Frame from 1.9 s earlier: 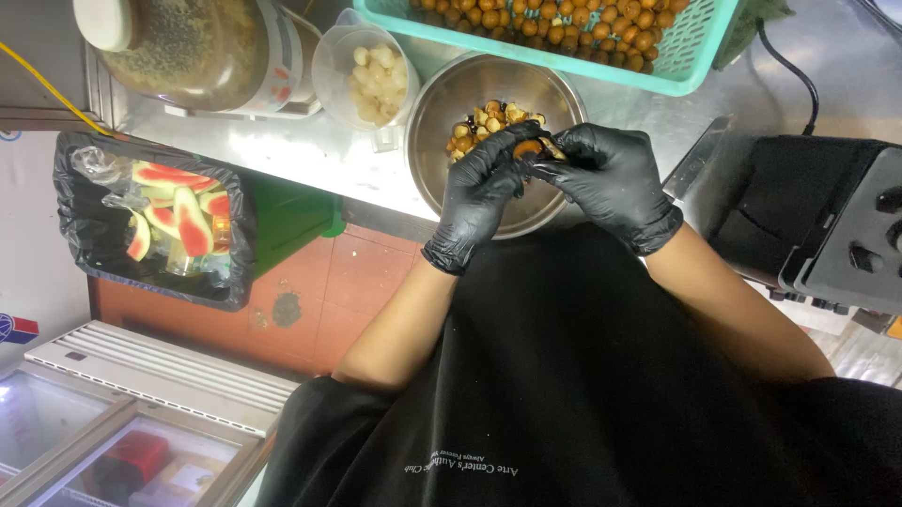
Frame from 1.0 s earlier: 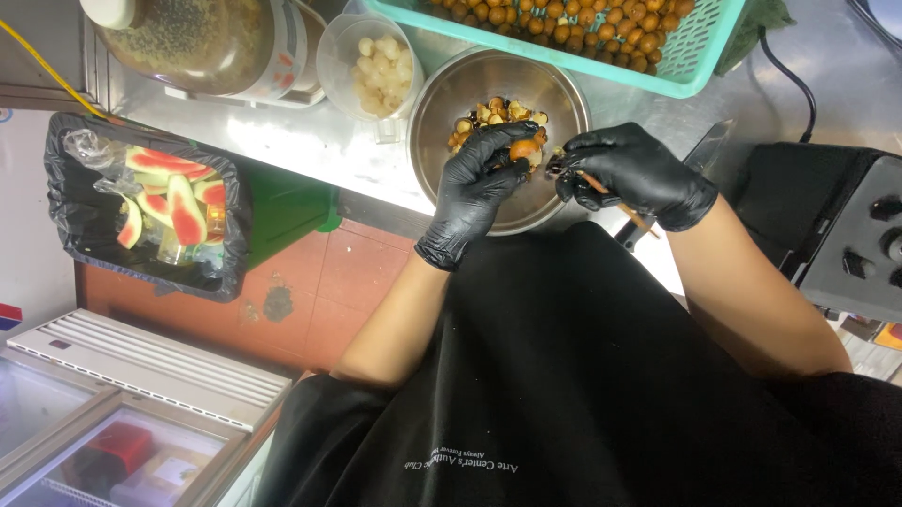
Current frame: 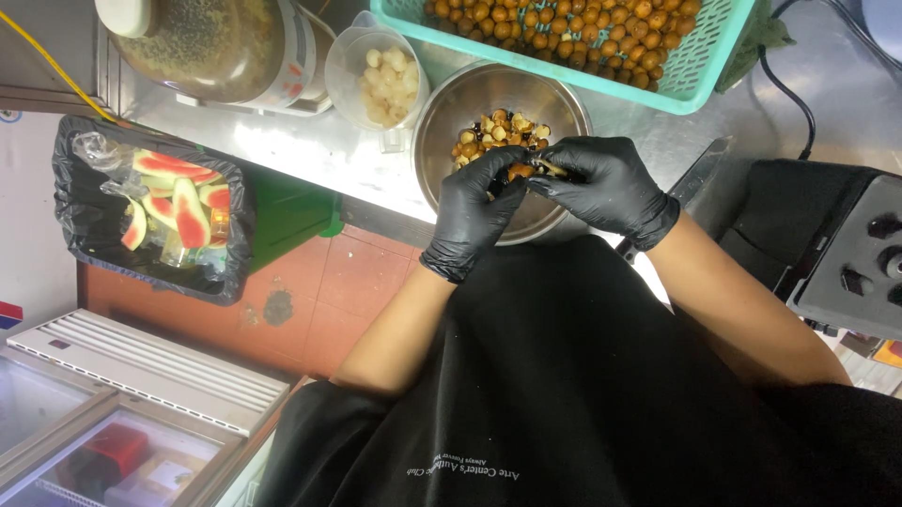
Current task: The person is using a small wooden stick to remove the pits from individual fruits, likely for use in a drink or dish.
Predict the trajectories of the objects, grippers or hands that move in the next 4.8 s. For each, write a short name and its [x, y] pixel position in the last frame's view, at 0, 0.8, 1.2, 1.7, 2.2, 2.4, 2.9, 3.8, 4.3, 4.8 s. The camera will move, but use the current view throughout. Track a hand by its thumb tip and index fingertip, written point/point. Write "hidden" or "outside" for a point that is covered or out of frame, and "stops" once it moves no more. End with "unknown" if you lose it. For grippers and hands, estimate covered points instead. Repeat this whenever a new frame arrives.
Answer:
small wooden pitting stick: [554, 169] [578, 189] [567, 162] [570, 166] [581, 149] [576, 149] [537, 161] outside [579, 160] [584, 186]
longan fruit: [520, 172] [529, 174] [530, 172] [537, 171] [541, 171] [496, 142] hidden hidden hidden hidden
left hand: [522, 185]/[520, 151] [520, 182]/[523, 150] [520, 179]/[523, 149] [529, 178]/[532, 153] [534, 176]/[541, 155] [490, 157]/[489, 128] [383, 105]/[375, 77] [472, 163]/[466, 136] [540, 154]/[552, 140] [553, 162]/[568, 148]
right hand: [538, 188]/[538, 164] [549, 169]/[546, 156] [545, 176]/[544, 157] [549, 174]/[552, 154] [554, 165]/[549, 151] [553, 164]/[552, 155] [541, 180]/[534, 157] [584, 36]/[612, 23] [553, 174]/[557, 152] [569, 182]/[562, 167]

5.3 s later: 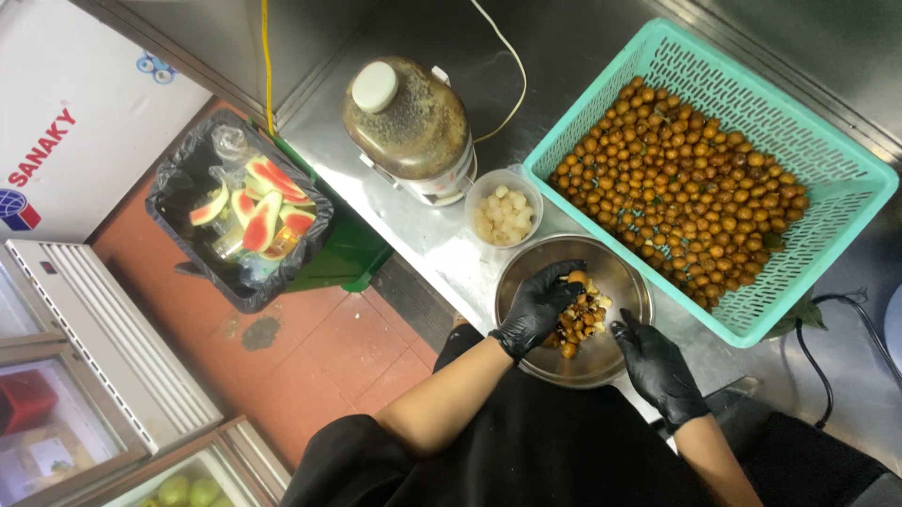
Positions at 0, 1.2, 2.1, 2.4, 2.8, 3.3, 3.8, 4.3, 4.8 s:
small wooden pitting stick: hidden [568, 350] [712, 498] [683, 484] [649, 467] [603, 364] [655, 383] [652, 381] hidden
longan fruit: [576, 279] hidden [633, 369] [612, 360] [606, 347] [599, 342] [646, 358] [641, 357] [656, 369]
left hand: [575, 291]/[580, 265] [552, 322]/[565, 310] [628, 377]/[644, 355] [615, 376]/[628, 357] [598, 355]/[615, 345] [593, 344]/[603, 334] [640, 376]/[660, 345] [632, 374]/[653, 342] [646, 390]/[674, 345]
right hand: [612, 334]/[625, 312] [568, 367]/[577, 352] [643, 397]/[646, 390] [617, 388]/[619, 371] [612, 385]/[615, 371] [609, 376]/[612, 364] [654, 397]/[665, 392] [650, 396]/[658, 390] [670, 391]/[682, 390]

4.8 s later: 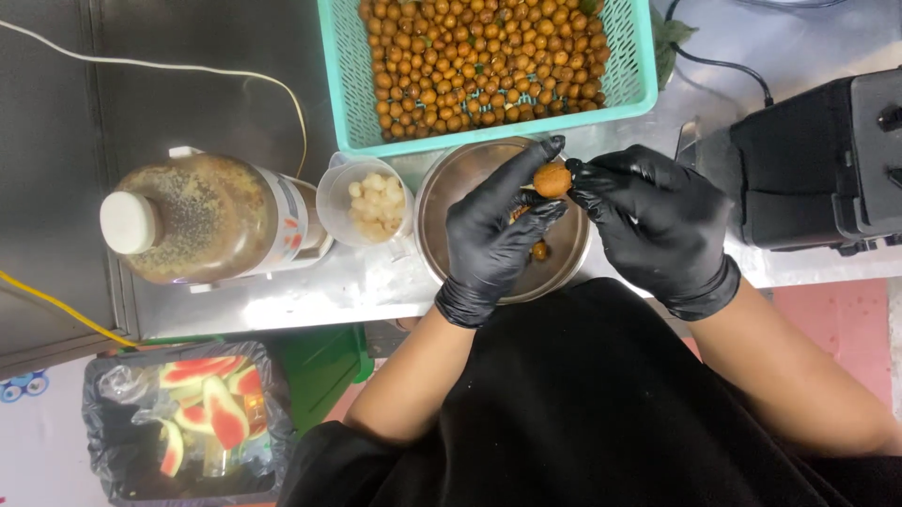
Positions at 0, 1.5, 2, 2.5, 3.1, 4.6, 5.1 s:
small wooden pitting stick: hidden hidden [540, 190] [549, 213] [546, 214] [539, 213] [506, 177]
longan fruit: [551, 180] [525, 180] [517, 185] [513, 194] [514, 198] [473, 193] [485, 187]
left hand: [562, 206]/[544, 143] [534, 201]/[523, 156] [514, 199]/[517, 164] [504, 201]/[512, 183] [509, 200]/[512, 186] [457, 194]/[472, 174] [487, 208]/[479, 173]
right hand: [579, 186]/[584, 175] [554, 187]/[551, 169] [541, 200]/[540, 205] [544, 202]/[536, 204] [539, 205]/[529, 204] [512, 196]/[506, 195] [509, 192]/[507, 182]

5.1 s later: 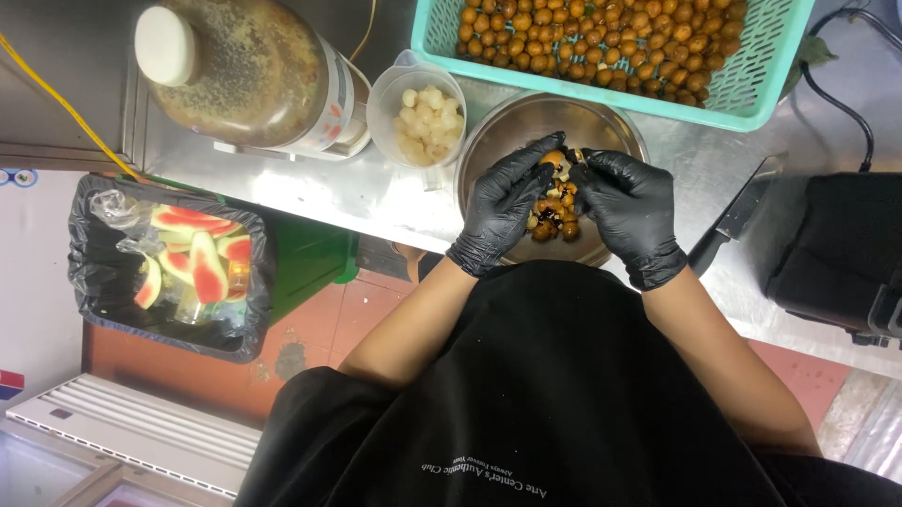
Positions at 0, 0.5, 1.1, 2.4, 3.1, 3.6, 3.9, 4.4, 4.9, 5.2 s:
small wooden pitting stick: [579, 158] [608, 209] [603, 189] [598, 236] [595, 195] [599, 193] [611, 186] [612, 186] [631, 230] [611, 193]
longan fruit: [554, 162] [555, 172] [564, 186] [572, 179] [564, 194] [572, 189] [562, 189] [567, 188] [568, 197] [539, 164]
left hand: [548, 186]/[554, 144] [546, 180]/[561, 150] [556, 198]/[565, 169] [559, 186]/[573, 160] [554, 200]/[561, 170] [566, 194]/[569, 170] [552, 192]/[558, 167] [561, 193]/[561, 171] [561, 207]/[578, 189] [533, 173]/[539, 151]
right hand: [577, 175]/[578, 163] [595, 174]/[593, 162] [583, 193]/[588, 174] [594, 210]/[592, 197] [582, 211]/[582, 184] [575, 195]/[582, 174] [577, 192]/[582, 172] [571, 191]/[582, 174] [590, 196]/[587, 191] [588, 203]/[588, 185]

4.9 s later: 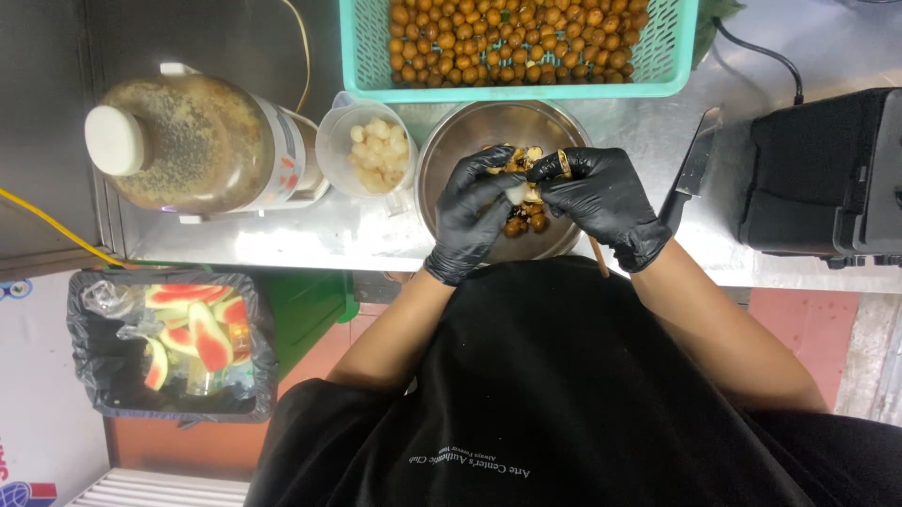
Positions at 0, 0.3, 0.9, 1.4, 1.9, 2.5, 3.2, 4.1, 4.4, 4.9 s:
small wooden pitting stick: [584, 213] [557, 180] [545, 183] [591, 15] [554, 41] [549, 171] [548, 187] [547, 189] [551, 189] [549, 199]
longan fruit: [517, 193] [487, 167] [456, 168] hidden hidden hidden hidden hidden hidden hidden
longan fruit: hidden hidden hidden hidden hidden [517, 167] [536, 184] [528, 184] [531, 185] [528, 194]
left hand: [514, 203]/[524, 184] [483, 176]/[484, 155] [453, 178]/[449, 153] [390, 161]/[380, 130] [450, 179]/[447, 151] [498, 166]/[513, 148] [526, 187]/[533, 166] [528, 203]/[523, 166] [527, 208]/[526, 166] [532, 211]/[532, 170]
right hand: [537, 189]/[535, 184] [539, 195]/[535, 178] [531, 184]/[528, 168] [575, 23]/[583, 23] [547, 71]/[550, 40] [550, 190]/[541, 159] [549, 197]/[550, 183] [558, 200]/[553, 180] [557, 200]/[550, 179] [552, 208]/[548, 191]

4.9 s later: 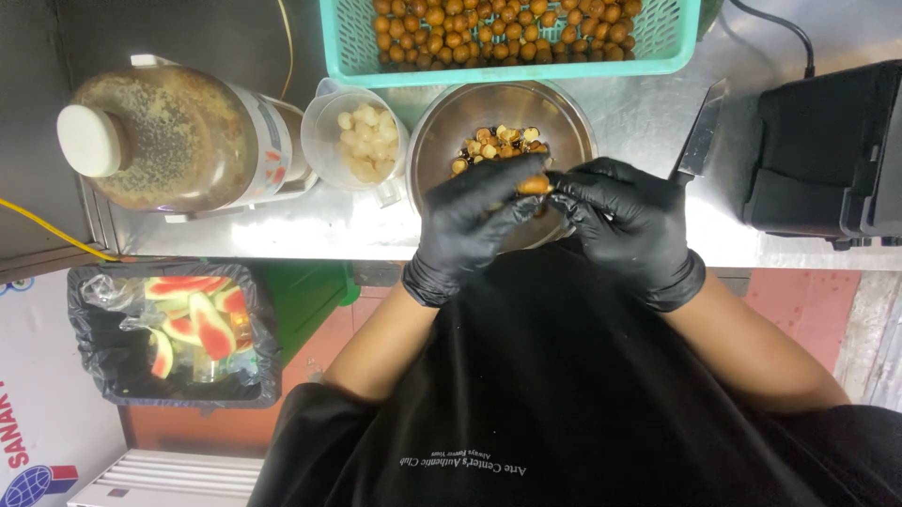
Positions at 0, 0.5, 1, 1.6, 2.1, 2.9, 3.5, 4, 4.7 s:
small wooden pitting stick: [555, 189] [586, 204] [611, 218] [569, 175] [600, 201] [558, 157] [550, 146] [569, 146] [513, 156]
longan fruit: [533, 184] [541, 181] [552, 176] [547, 167] [550, 177] [532, 165] [521, 154] [512, 173] [497, 173]
left hand: [538, 203]/[537, 158] [532, 199]/[541, 164] [538, 189]/[553, 156] [526, 174]/[536, 148] [529, 183]/[543, 156] [526, 178]/[537, 149] [520, 174]/[518, 141] [504, 184]/[501, 154] [491, 172]/[494, 144]
right hand: [559, 198]/[555, 181] [563, 195]/[555, 181] [573, 185]/[570, 198] [583, 187]/[570, 192] [584, 191]/[579, 203] [541, 179]/[543, 161] [548, 168]/[543, 142] [543, 166]/[549, 137] [507, 175]/[516, 147]

